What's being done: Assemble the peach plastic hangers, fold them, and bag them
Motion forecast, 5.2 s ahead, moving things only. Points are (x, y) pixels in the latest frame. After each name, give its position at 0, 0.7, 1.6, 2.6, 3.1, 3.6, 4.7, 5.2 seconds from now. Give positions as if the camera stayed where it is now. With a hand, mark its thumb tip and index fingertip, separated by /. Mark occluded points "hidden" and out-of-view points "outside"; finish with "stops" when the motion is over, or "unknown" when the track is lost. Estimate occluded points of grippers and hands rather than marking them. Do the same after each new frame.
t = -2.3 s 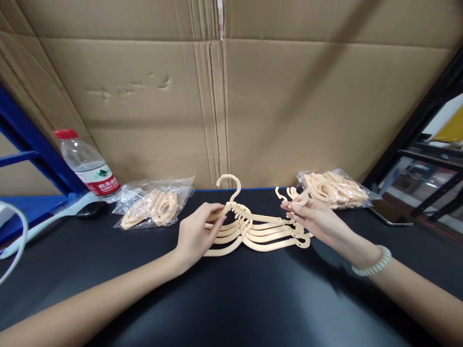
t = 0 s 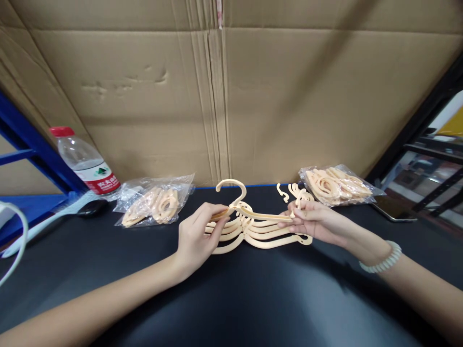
peach plastic hanger: (233, 206) (236, 206) (243, 220) (244, 219) (244, 209) (248, 205) stops
peach plastic hanger: (244, 235) (244, 235) (241, 239) (244, 246) (243, 227) (249, 223) (249, 231) (249, 231)
peach plastic hanger: (245, 229) (245, 229) (245, 229) (245, 238) (243, 222) (249, 217) stops
peach plastic hanger: (245, 225) (245, 225) (245, 225) (245, 231) (243, 218) (249, 213) stops
peach plastic hanger: (246, 220) (246, 220) (246, 220) (245, 225) (243, 214) (249, 209) stops
peach hanger end piece: (297, 202) (298, 201) (295, 214) (295, 212) (292, 205) (294, 203) hidden hidden
left hand: (224, 217)/(228, 211) (226, 219)/(229, 213) (219, 245)/(223, 247) (234, 257)/(238, 229) (239, 236)/(237, 212) (246, 229)/(242, 206) (219, 259)/(232, 254) (218, 263)/(230, 263)
right hand: (292, 213)/(297, 216) (288, 214)/(294, 215) (318, 224)/(315, 222) (272, 257)/(267, 220) (264, 238)/(263, 210) (269, 231)/(268, 205) (279, 191)/(281, 186) (276, 188)/(279, 183)

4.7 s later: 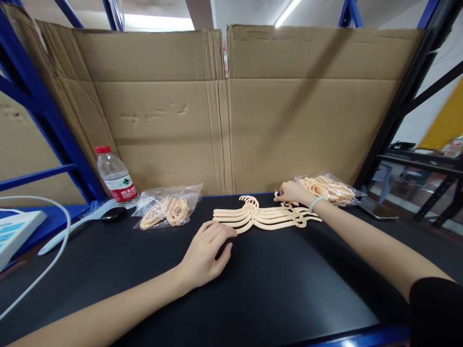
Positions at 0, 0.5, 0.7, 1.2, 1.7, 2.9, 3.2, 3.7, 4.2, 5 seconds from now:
peach plastic hanger: (252, 222) (252, 222) (252, 222) (252, 222) (252, 222) (263, 216) (271, 212) (273, 212) (272, 220) (268, 219)
peach hanger end piece: (278, 197) (278, 199) (278, 200) (274, 194) (241, 206) (201, 206) (203, 213) (207, 216) (210, 219) (197, 231)
left hand: (229, 244)/(239, 239) (228, 247)/(238, 245) (233, 258)/(244, 257) (237, 268)/(248, 271) (238, 240)/(237, 227) (216, 221)/(213, 221) (217, 224)/(214, 227) (221, 228)/(219, 228) (224, 235)/(218, 236) (226, 234)/(212, 240)
right hand: (277, 197)/(279, 193) (275, 195)/(277, 191) (273, 195)/(275, 193) (270, 192)/(271, 191) (238, 204)/(242, 208) (262, 222)/(261, 215) (268, 216)/(268, 217) (274, 216)/(271, 216) (274, 224)/(271, 226) (268, 221)/(269, 224)

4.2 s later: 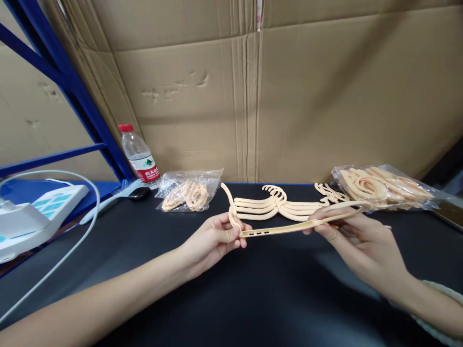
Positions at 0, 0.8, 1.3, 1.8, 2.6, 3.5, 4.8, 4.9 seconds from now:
peach plastic hanger: (318, 221) (312, 220) (308, 215) (294, 237) (289, 234) stops
peach hanger end piece: (232, 209) (217, 222) (226, 224) (221, 243) stops
peach hanger end piece: hidden hidden hidden hidden hidden (343, 181) (275, 235) (272, 243)
left hand: (250, 231)/(241, 230) (252, 231)/(235, 235) (276, 292)/(277, 297) (273, 304)/(282, 254) (277, 313)/(282, 257) (266, 291)/(284, 262) (276, 261)/(274, 233) (279, 262)/(277, 235)
right hand: (318, 226)/(314, 227) (311, 222)/(310, 225) (304, 214)/(306, 220) (292, 235)/(292, 215) (291, 235)/(289, 237) (346, 179)/(341, 182) (288, 239)/(290, 240) (283, 252)/(284, 250)

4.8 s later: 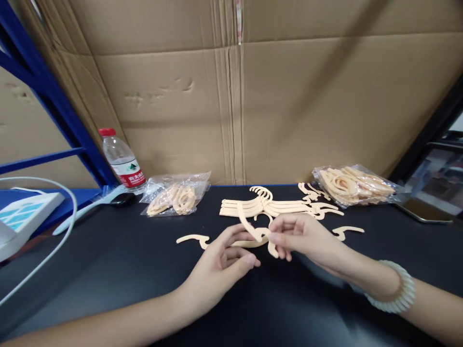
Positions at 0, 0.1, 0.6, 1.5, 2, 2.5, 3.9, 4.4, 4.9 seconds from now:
peach plastic hanger: (263, 208) (263, 208) (263, 208) (295, 190) (297, 199) (299, 205) (291, 200) (283, 204) (272, 232)
peach hanger end piece: (256, 232) (252, 240) (236, 244) (197, 203) (210, 201) (215, 202) (200, 222) (199, 238) (198, 237)
left hand: (256, 257)/(255, 231) (258, 257)/(257, 233) (250, 244)/(246, 259) (224, 211)/(219, 210) (225, 214)/(222, 218) (226, 221)/(222, 224) (229, 222)/(221, 224) (260, 320)/(289, 314) (253, 307)/(270, 272)
right hand: (267, 235)/(270, 236) (261, 247)/(265, 246) (270, 229)/(270, 231) (295, 203)/(295, 209) (296, 206)/(302, 219) (297, 209)/(297, 219) (295, 211)/(296, 220) (289, 215)/(296, 230) (280, 243)/(291, 256)

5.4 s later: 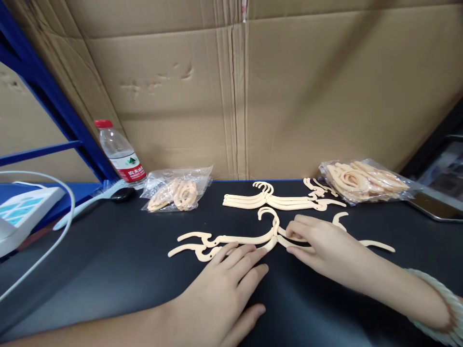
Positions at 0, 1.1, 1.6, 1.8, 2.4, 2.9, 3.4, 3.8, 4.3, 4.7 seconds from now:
peach plastic hanger: (277, 238) (276, 227) stops
peach plastic hanger: (265, 201) (265, 201) (265, 201) (265, 201) (265, 201) (265, 201) (265, 201) (267, 201) (269, 192) (288, 178)
peach hanger end piece: (195, 250) (202, 235) (201, 235) (201, 235) (201, 235) (201, 235) (201, 235) (201, 235) hidden hidden
peach hanger end piece: (203, 237) (208, 224) (208, 224) (208, 224) (208, 224) (208, 224) (208, 224) (208, 224) hidden hidden
peach hanger end piece: hidden hidden hidden hidden (321, 181) (324, 176) (258, 248) (221, 222) (213, 209) (205, 208)
left hand: (258, 310)/(275, 274) (253, 279)/(270, 244) (253, 272)/(266, 241) (253, 272)/(265, 241) (253, 272)/(268, 244) (254, 271)/(270, 246) (263, 247)/(262, 253) (233, 222)/(229, 234) (229, 216)/(224, 223) (224, 215)/(218, 218)
right hand: (294, 244)/(294, 245) (297, 234)/(293, 233) (331, 180)/(324, 184) (329, 185)/(322, 188) (322, 188)/(316, 192) (323, 176)/(320, 178) (264, 260)/(266, 253) (295, 208)/(293, 206) (299, 200)/(300, 203) (308, 197)/(303, 197)

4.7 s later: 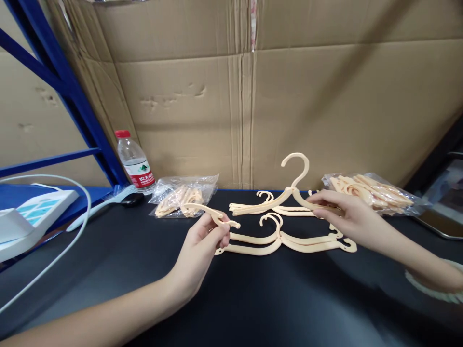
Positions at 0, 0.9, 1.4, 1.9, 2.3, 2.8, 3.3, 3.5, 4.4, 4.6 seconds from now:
peach plastic hanger: (292, 189) (304, 201) (307, 205) (308, 211) (308, 212) (295, 217) (290, 198) (297, 188) (283, 233) (279, 231)
peach hanger end piece: (214, 215) (213, 212) (217, 213) (218, 214) (217, 214) (211, 213) (203, 219) (208, 205) (214, 232) (213, 232)
left hand: (232, 222)/(226, 225) (236, 222)/(230, 226) (236, 225)/(231, 231) (237, 228)/(229, 234) (236, 227)/(226, 231) (232, 227)/(220, 226) (232, 224)/(220, 226) (240, 237)/(231, 245) (265, 333)/(279, 275) (265, 334)/(276, 271)
right hand: (312, 208)/(307, 207) (317, 219)/(318, 225) (315, 219)/(316, 222) (311, 219)/(309, 221) (311, 219)/(306, 220) (308, 223)/(302, 224) (306, 221)/(302, 223) (308, 214)/(308, 217) (311, 254)/(311, 262) (314, 252)/(302, 245)

